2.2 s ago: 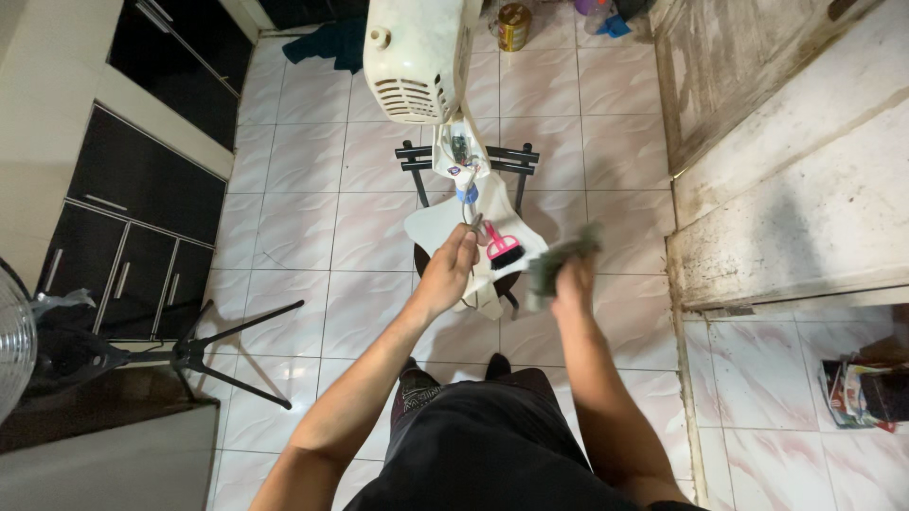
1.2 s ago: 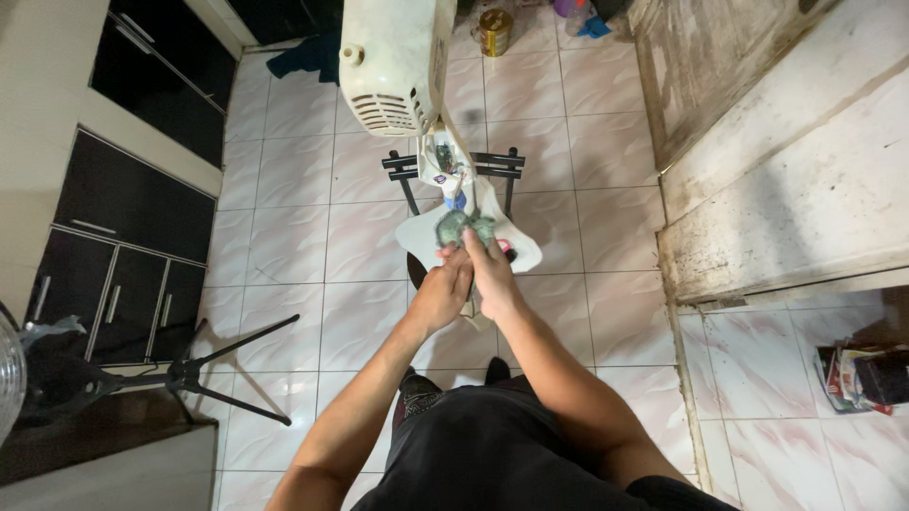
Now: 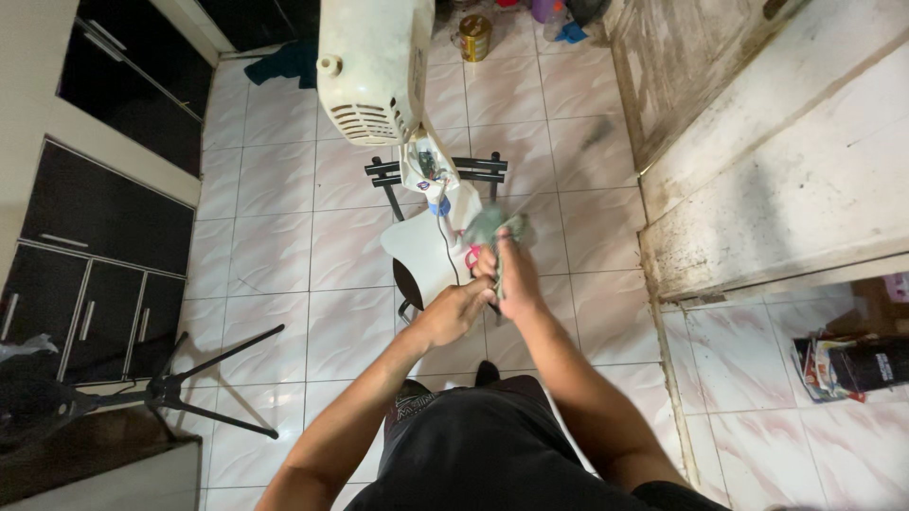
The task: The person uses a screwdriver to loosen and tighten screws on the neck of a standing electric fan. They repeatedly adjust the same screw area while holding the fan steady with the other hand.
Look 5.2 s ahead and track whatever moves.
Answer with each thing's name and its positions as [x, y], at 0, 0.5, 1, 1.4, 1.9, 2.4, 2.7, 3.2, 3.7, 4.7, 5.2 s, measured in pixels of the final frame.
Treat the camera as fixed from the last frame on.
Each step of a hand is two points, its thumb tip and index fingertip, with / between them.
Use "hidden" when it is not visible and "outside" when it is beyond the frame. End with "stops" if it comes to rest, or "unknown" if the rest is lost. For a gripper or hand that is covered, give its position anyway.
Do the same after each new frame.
green cleaning rag: [491, 229] [446, 294] [409, 259] [456, 256] [439, 257] [411, 248] [476, 255] [411, 248] [480, 245] [452, 301] [437, 292]
grey power cord: [460, 281] [426, 268] [380, 249] [377, 247] [357, 269] [388, 250] [351, 222] [367, 223] [362, 256] [417, 270] [379, 339]
white plastic neck cover: hidden [472, 321] [474, 317] [496, 308] [467, 311] [502, 268] [416, 287] [434, 291] [452, 295] [452, 241] [455, 242]
left hand: [486, 298]/[489, 302] [371, 216]/[401, 200] [312, 200]/[341, 222] [130, 235]/[141, 229] [340, 285]/[344, 279] [377, 252]/[375, 269] [295, 235]/[299, 268] [337, 213]/[339, 248] [306, 247]/[307, 276] [405, 281]/[407, 284] [366, 358]/[361, 359]
right hand: [504, 229]/[496, 253] [457, 302]/[444, 289] [432, 275]/[418, 247] [466, 268]/[453, 240] [447, 272]/[439, 256] [431, 262]/[426, 243] [478, 267]/[471, 246] [416, 261]/[407, 241] [478, 257]/[474, 241] [469, 289]/[450, 289] [444, 290]/[440, 283]

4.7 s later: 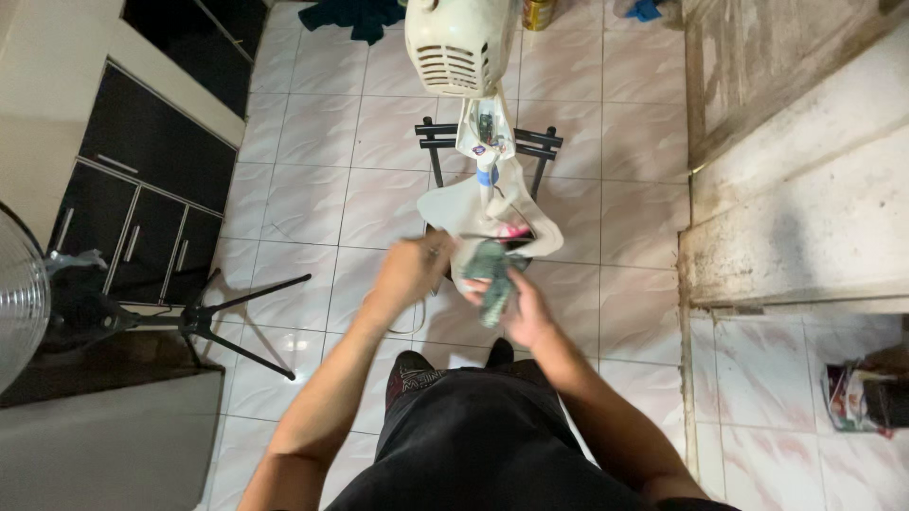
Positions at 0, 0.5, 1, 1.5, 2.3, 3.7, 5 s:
green cleaning rag: [491, 274] [473, 265] [515, 263] [447, 274] [465, 227] [478, 222] [585, 252]
grey power cord: [462, 238] [418, 303] [408, 308] [422, 271] [429, 202] [382, 161] [511, 280]
white plastic neck cover: [500, 213] [503, 214] [506, 215] [450, 237] [543, 272] [470, 237] [494, 222]
left hand: [452, 247]/[452, 251] [403, 320]/[397, 321] [335, 348]/[325, 357] [396, 296]/[380, 311] [396, 169]/[426, 190] [266, 110]/[294, 143] [475, 241]/[478, 247]
right hand: [511, 264]/[491, 262] [482, 264]/[478, 257] [533, 256]/[532, 253] [463, 275]/[452, 257] [469, 251]/[475, 204] [490, 231]/[486, 200] [583, 255]/[577, 249]

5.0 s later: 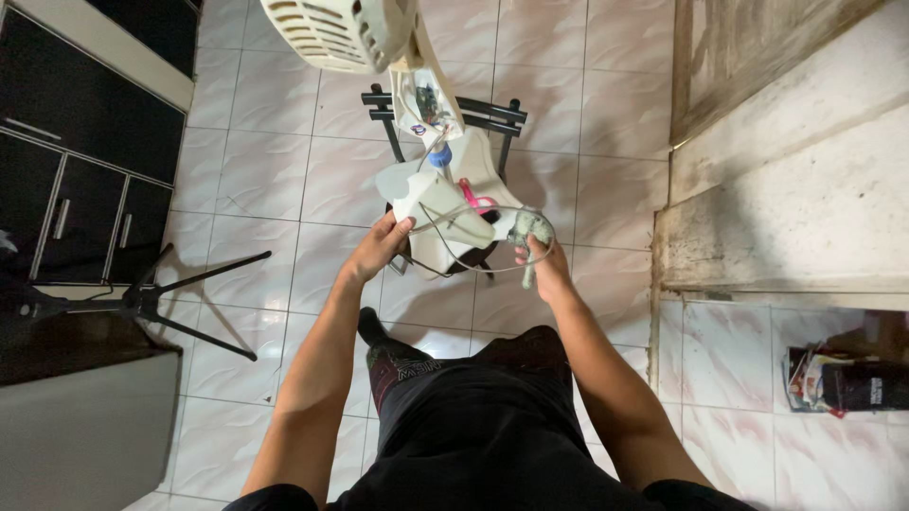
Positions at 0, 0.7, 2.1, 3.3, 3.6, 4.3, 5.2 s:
green cleaning rag: [530, 233] [531, 229] [511, 202] [494, 181] stops
grey power cord: [462, 255] [436, 274] [418, 240] stops
white standing fan body: [426, 102] [439, 88] [434, 74] [454, 101] stops
white plastic neck cover: [435, 199] [448, 163] stops
left hand: [410, 220]/[416, 226] [385, 227]/[403, 256] [387, 160]/[390, 173] [430, 213]/[415, 184] [455, 303]/[465, 243] outside outside
right hand: [529, 235]/[526, 228] [536, 226]/[533, 221] [518, 207]/[522, 203] [472, 234]/[489, 211] [523, 325]/[563, 313] outside outside

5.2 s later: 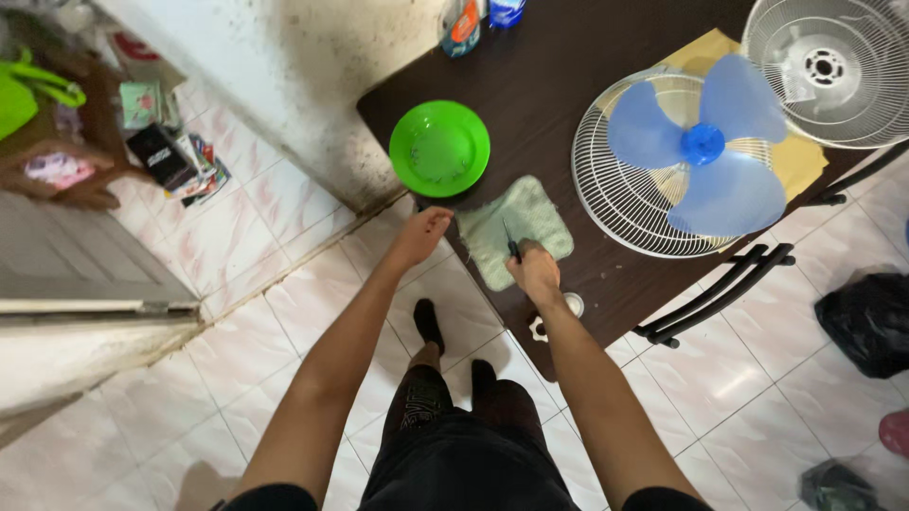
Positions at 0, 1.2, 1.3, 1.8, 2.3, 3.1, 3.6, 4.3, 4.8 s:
black-handled screwdriver: [513, 247] [491, 148] [457, 166] [207, 416] outside outside outside outside outside
left hand: [447, 221]/[450, 215] [335, 121]/[347, 119] [282, 152]/[295, 148] outside outside outside outside outside outside
right hand: [512, 258]/[520, 251] [509, 176]/[483, 156] [475, 191]/[449, 175] [255, 394]/[233, 400] outside outside outside outside outside

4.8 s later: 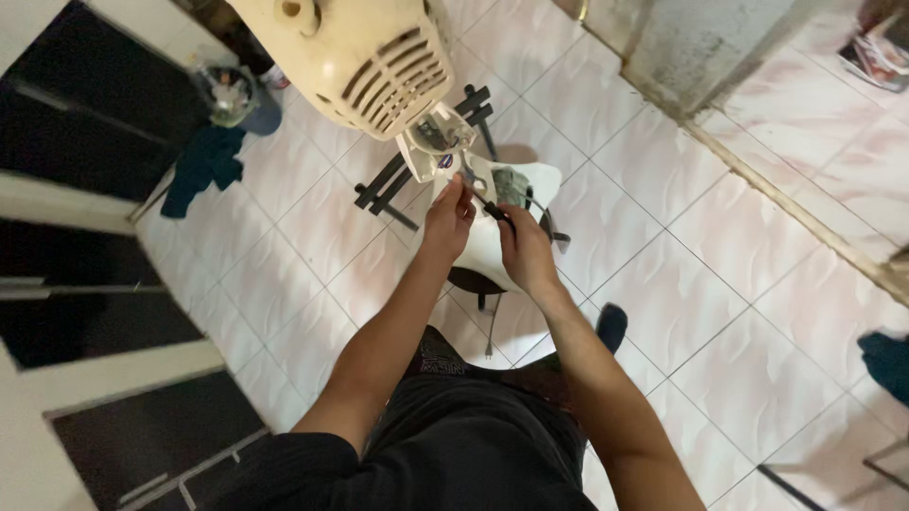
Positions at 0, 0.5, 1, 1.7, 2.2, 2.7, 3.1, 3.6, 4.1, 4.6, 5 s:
black-handled screwdriver: [489, 207] [487, 213] [480, 215] [491, 209] [495, 196] [501, 193] [488, 197] stops
white standing fan body: [435, 139] [435, 139] [435, 139] [435, 139] [435, 139] [435, 139] [455, 102] stops
white plastic neck cover: [479, 176] [481, 179] [478, 179] [479, 181] [481, 182] [457, 209] stops
left hand: [454, 179]/[462, 180] [459, 182]/[465, 179] [456, 182]/[468, 180] [460, 181]/[468, 180] [459, 189]/[470, 180] [412, 174]/[401, 139] [415, 157]/[414, 123] [419, 166]/[415, 124] stops
right hand: [502, 224]/[502, 207] [496, 229]/[496, 212] [485, 238]/[484, 220] [508, 207]/[502, 219] [509, 201]/[505, 211] [510, 194]/[514, 197] [498, 213]/[504, 205] [510, 217]/[518, 206] [501, 220]/[510, 211] [505, 223]/[505, 212] [513, 216]/[521, 207]

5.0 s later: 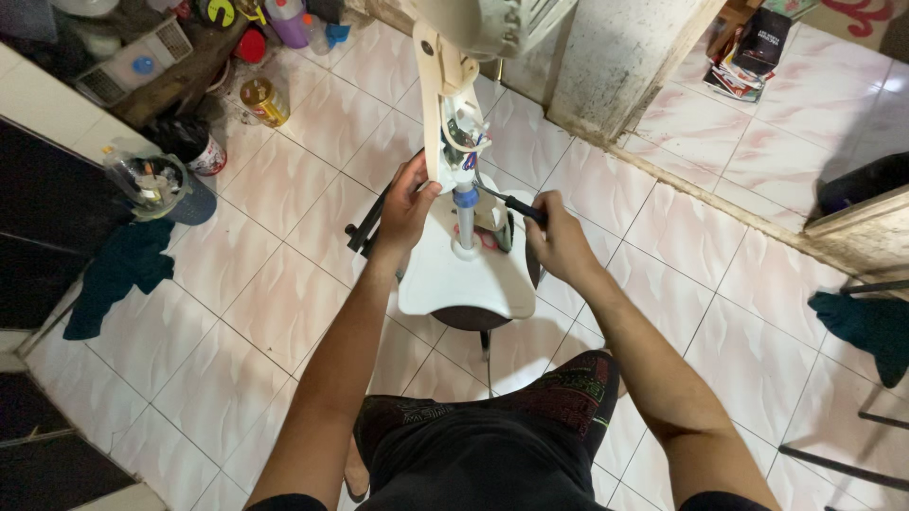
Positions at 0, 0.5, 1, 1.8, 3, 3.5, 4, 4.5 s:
right hand: [532, 214]/[537, 205] [528, 208]/[529, 202] [525, 206]/[518, 208] [525, 208]/[521, 204] [515, 223]/[523, 201] [523, 201]/[520, 220] [518, 226]/[518, 210] [521, 206]/[516, 209]

